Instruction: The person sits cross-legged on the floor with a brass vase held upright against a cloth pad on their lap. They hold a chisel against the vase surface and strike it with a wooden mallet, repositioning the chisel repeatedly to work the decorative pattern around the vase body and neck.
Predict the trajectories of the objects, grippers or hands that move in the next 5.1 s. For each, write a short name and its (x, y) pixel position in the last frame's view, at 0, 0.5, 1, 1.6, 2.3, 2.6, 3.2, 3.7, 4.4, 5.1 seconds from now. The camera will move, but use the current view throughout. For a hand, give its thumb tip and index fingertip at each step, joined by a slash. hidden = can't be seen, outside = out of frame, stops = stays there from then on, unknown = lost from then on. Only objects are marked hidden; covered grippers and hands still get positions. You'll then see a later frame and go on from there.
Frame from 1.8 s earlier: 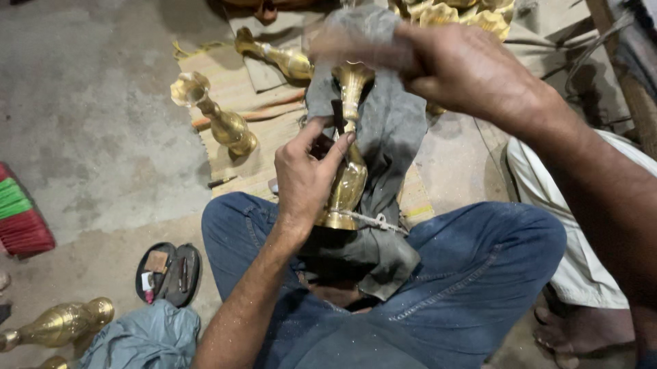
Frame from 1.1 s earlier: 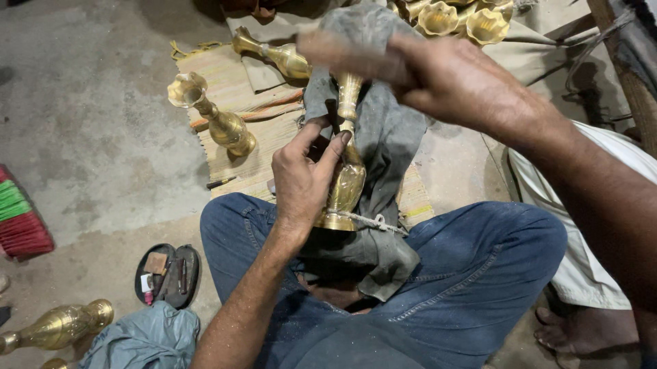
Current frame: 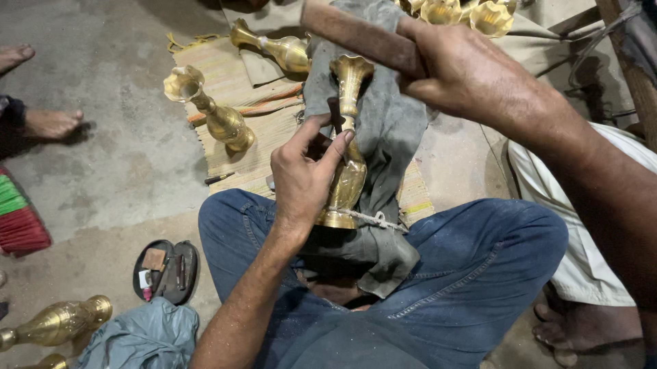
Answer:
wooden mallet stick: (402, 55) (407, 79) (411, 72) (415, 78) (410, 83) (407, 91) (408, 93) (404, 85) (411, 98) (412, 93)
small metal chisel: (337, 121) (339, 125) (339, 125) (341, 129) (342, 137) (342, 136) (343, 144) (339, 141) (342, 149) (339, 144)
left hand: (347, 137)/(334, 125) (348, 137)/(335, 124) (349, 140)/(337, 130) (347, 146)/(340, 126) (345, 149)/(336, 135) (346, 151)/(337, 123) (348, 159)/(342, 139) stops
right hand: (408, 86)/(408, 65) (408, 83)/(410, 62) (410, 79)/(409, 61) (410, 80)/(415, 62) (402, 86)/(409, 64) (405, 89)/(409, 66) (401, 93)/(407, 72) (401, 100)/(410, 73) (408, 94)/(408, 72) (410, 101)/(412, 79)

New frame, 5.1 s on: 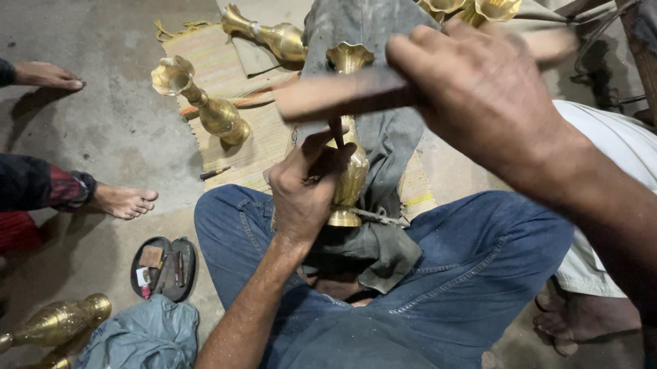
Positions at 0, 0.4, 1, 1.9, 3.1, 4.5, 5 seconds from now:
wooden mallet stick: (413, 82) (420, 83) (421, 87) (418, 82) (425, 91) (375, 152) (344, 149)
small metal chisel: (338, 136) (338, 141) (339, 143) (339, 138) (341, 146) (306, 175) (283, 165)
engraved brass vase: (353, 163) (353, 163) (353, 163) (353, 163) (353, 163) (338, 165) (329, 161)
left hand: (347, 153)/(338, 127) (343, 154)/(337, 132) (343, 157)/(337, 128) (345, 156)/(339, 130) (347, 156)/(338, 132) (306, 180)/(301, 168) (290, 174)/(286, 164)
right hand: (410, 90)/(413, 67) (406, 89)/(417, 68) (414, 87)/(413, 62) (408, 88)/(418, 69) (421, 89)/(421, 70) (353, 175)/(363, 134) (320, 178)/(344, 137)

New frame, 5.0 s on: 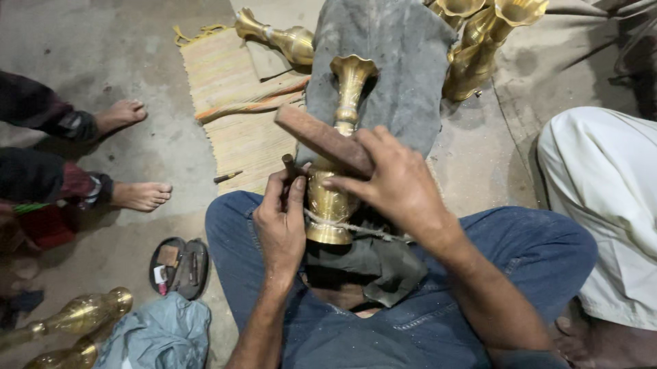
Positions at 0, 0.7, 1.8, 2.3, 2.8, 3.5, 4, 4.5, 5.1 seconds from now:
wooden mallet stick: (354, 156) (386, 114) (405, 123) (406, 121) (412, 96) (397, 129) (404, 122) (410, 126) (404, 113)
small metal chisel: (293, 171) (324, 153) (346, 163) (349, 163) (350, 159) (350, 166) (346, 165) (344, 166) (344, 160)
left hand: (299, 181)/(296, 169) (338, 172)/(330, 148) (350, 180)/(343, 153) (353, 183)/(349, 151) (356, 183)/(348, 154) (354, 183)/(350, 152) (350, 184)/(350, 153) (349, 185)/(346, 153) (347, 185)/(344, 154)
right hand: (329, 185)/(355, 143) (375, 148)/(393, 118) (409, 124)/(418, 101) (408, 125)/(414, 103) (400, 128)/(408, 94) (407, 132)/(414, 110) (404, 114)/(419, 102) (409, 132)/(418, 109) (412, 134)/(425, 114)

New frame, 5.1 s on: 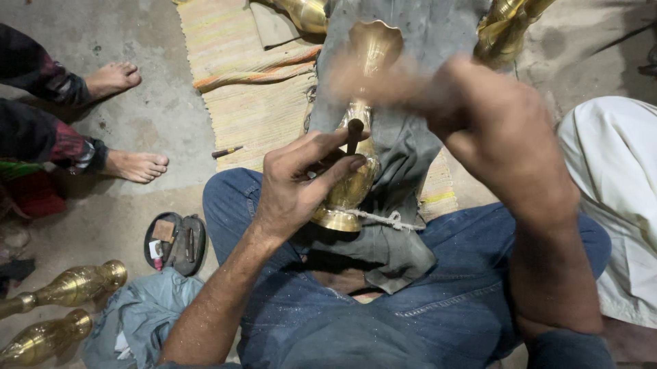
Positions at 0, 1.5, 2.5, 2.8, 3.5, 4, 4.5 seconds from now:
wooden mallet stick: (421, 92) (432, 68) (353, 242) (354, 238) (408, 95) (429, 103) (423, 115)
small metal chisel: (352, 140) (351, 144) (297, 152) (303, 143) (362, 148) stops
engraved brass vase: (360, 151) (360, 151) (356, 141) (356, 140) (351, 129) stops
left hand: (354, 166)/(353, 134) (352, 166)/(356, 132) (306, 160)/(305, 142) (318, 154)/(315, 130) (363, 165)/(361, 137) stops
right hand: (427, 115)/(444, 94) (431, 121)/(430, 98) (359, 233)/(342, 211) (367, 226)/(345, 208) (427, 112)/(417, 68) (433, 116)/(446, 97) (432, 120)/(449, 94)

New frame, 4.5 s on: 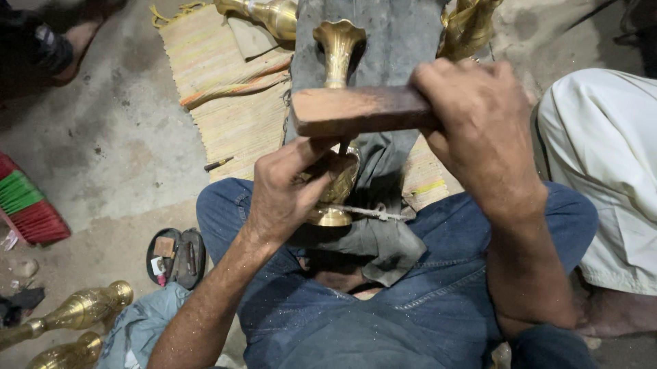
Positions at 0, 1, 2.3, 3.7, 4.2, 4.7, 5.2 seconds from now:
wooden mallet stick: (402, 108) (401, 80) (421, 64) (412, 109) (409, 97) (430, 64) (407, 105)
left hand: (351, 166)/(343, 136) (350, 166)/(345, 133) (352, 165)/(346, 130) (346, 166)/(341, 135) (343, 164)/(343, 130) (346, 161)/(345, 130) (347, 159)/(350, 124)
right hand: (412, 112)/(424, 85) (396, 114)/(415, 86) (416, 101)/(421, 77) (422, 114)/(429, 97) (422, 113)/(428, 87) (398, 109)/(410, 82) (415, 110)/(431, 88)

